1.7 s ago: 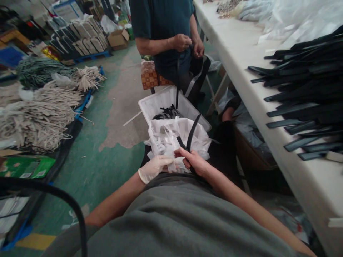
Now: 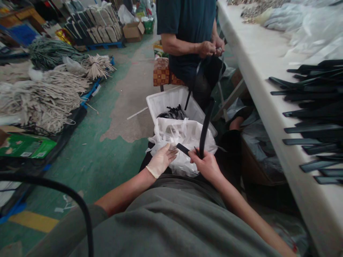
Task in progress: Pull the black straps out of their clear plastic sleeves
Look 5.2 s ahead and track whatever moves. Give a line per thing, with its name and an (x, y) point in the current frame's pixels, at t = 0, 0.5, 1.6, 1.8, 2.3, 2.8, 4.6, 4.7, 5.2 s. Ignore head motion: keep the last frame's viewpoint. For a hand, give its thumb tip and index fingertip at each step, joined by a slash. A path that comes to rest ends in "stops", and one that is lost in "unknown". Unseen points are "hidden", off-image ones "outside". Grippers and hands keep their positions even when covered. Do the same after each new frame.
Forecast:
bunch of black straps: (204, 136) (170, 141) (164, 142) (180, 146) (180, 144) (202, 144) (267, 117) (275, 125) (269, 121)
black strap: (184, 150) (174, 153) (164, 153) (173, 156) (178, 158) (176, 156) (200, 166) (194, 168) (195, 115)
clear plastic sleeve: (171, 146) (165, 148) (146, 147) (146, 148) (155, 147) (157, 151) (194, 171) (187, 173) (192, 112)
left hand: (170, 142)/(172, 145) (171, 147)/(172, 150) (161, 148)/(168, 151) (159, 146)/(166, 148) (167, 147)/(171, 149) (167, 149)/(173, 152) (199, 164)/(200, 171) (192, 156)/(193, 163) (178, 65)/(177, 71)
right hand: (188, 152)/(191, 159) (177, 152)/(180, 159) (173, 157)/(180, 163) (177, 158)/(184, 165) (181, 159)/(187, 165) (186, 161)/(179, 157) (226, 141)/(218, 141) (233, 143)/(225, 142) (249, 131)/(247, 128)

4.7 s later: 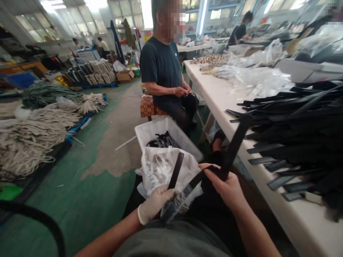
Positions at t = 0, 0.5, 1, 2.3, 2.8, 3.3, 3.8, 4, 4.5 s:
bunch of black straps: (232, 151) (231, 146) (207, 178) (191, 154) (189, 153) (186, 161) (190, 167) (186, 166) (170, 174)
black strap: (177, 202) (176, 144) hidden hidden hidden hidden hidden hidden hidden
clear plastic sleeve: (171, 209) (172, 141) hidden hidden hidden hidden hidden hidden hidden
black strap: hidden hidden hidden hidden hidden hidden (178, 182) (173, 178) (168, 180)
clear plastic sleeve: hidden hidden hidden (159, 186) (168, 189) (121, 140) (136, 170) (150, 178) (146, 169)
left hand: (174, 188)/(177, 196) (155, 107)/(156, 110) unknown
right hand: (205, 170)/(201, 169) (219, 155)/(218, 152) (198, 178)/(191, 180) (174, 167)/(178, 174) (175, 164)/(176, 171) (178, 168)/(172, 177) (175, 174)/(176, 175) (171, 172)/(172, 172) (162, 204)/(166, 203)

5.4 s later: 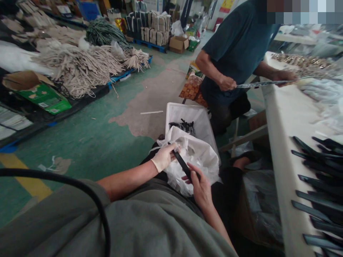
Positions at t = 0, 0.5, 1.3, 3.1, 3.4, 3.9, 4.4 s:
bunch of black straps: (193, 176) (186, 162) (188, 164) hidden (199, 175) (192, 178) (195, 168)
black strap: (182, 163) (179, 156) (178, 155) (184, 163) (182, 161) (181, 166) (186, 161)
left hand: (177, 144)/(177, 146) (175, 143)/(177, 145) (175, 148)/(176, 151) (181, 153)/(183, 156) (177, 148)/(179, 150) (179, 155)/(181, 154) (184, 159)/(187, 164)
right hand: (192, 171)/(187, 165) (182, 157)/(179, 157) (183, 161)/(181, 163) unknown

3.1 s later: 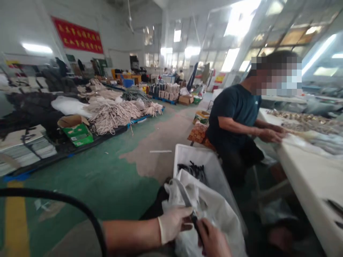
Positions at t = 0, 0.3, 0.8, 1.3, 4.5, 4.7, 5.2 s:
bunch of black straps: hidden (213, 238) (205, 244) (207, 227) outside outside outside
clear plastic sleeve: (181, 190) (174, 189) (176, 192) (181, 193) hidden hidden hidden
clear plastic sleeve: hidden hidden hidden hidden outside outside (218, 224)
left hand: (189, 202)/(192, 206) (185, 194)/(187, 197) (187, 204)/(189, 204) (192, 210)/(197, 219) outside outside (216, 221)/(209, 218)

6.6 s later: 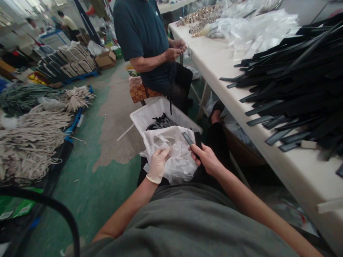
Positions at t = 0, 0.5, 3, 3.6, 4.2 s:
bunch of black straps: (198, 141) (187, 148) (176, 157) (166, 156) (171, 156)
black strap: (188, 140) (184, 146) (155, 164) (161, 163) (162, 163)
clear plastic sleeve: (167, 150) (176, 157) (113, 158) (147, 161) (137, 160)
left hand: (170, 148)/(168, 149) (179, 154)/(181, 152) (129, 159)/(139, 155) (153, 160)/(162, 160) (149, 158)/(157, 157)
right hand: (190, 144)/(190, 150) (180, 154)/(183, 159) (170, 167)/(180, 174) (166, 164)/(175, 171) (167, 164)/(177, 170)

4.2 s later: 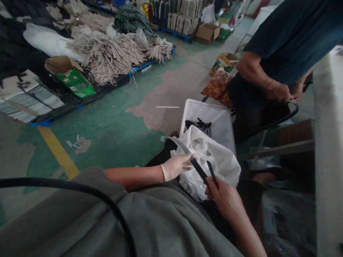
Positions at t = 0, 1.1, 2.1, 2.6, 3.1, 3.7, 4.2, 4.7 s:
bunch of black straps: (212, 173) (236, 189) (249, 199) (274, 187) (281, 187) (258, 191) outside (329, 207)
black strap: (199, 169) (204, 166) (185, 190) (200, 202) (236, 197) (231, 217) (215, 201) hidden
clear plastic sleeve: (180, 144) (184, 150) (178, 175) (197, 201) (232, 200) (230, 223) (211, 202) hidden
left hand: (193, 154)/(197, 159) (199, 159)/(201, 162) (188, 123)/(194, 126) (211, 167)/(214, 170) (226, 184)/(229, 172) (249, 201)/(243, 199) (219, 177)/(212, 183) unknown
right hand: (204, 175)/(205, 187) (221, 183)/(216, 172) (234, 206)/(221, 205) (260, 184)/(249, 178) (262, 182)/(250, 174) (245, 187)/(239, 191) (311, 209)/(294, 202) (309, 195)/(295, 193)

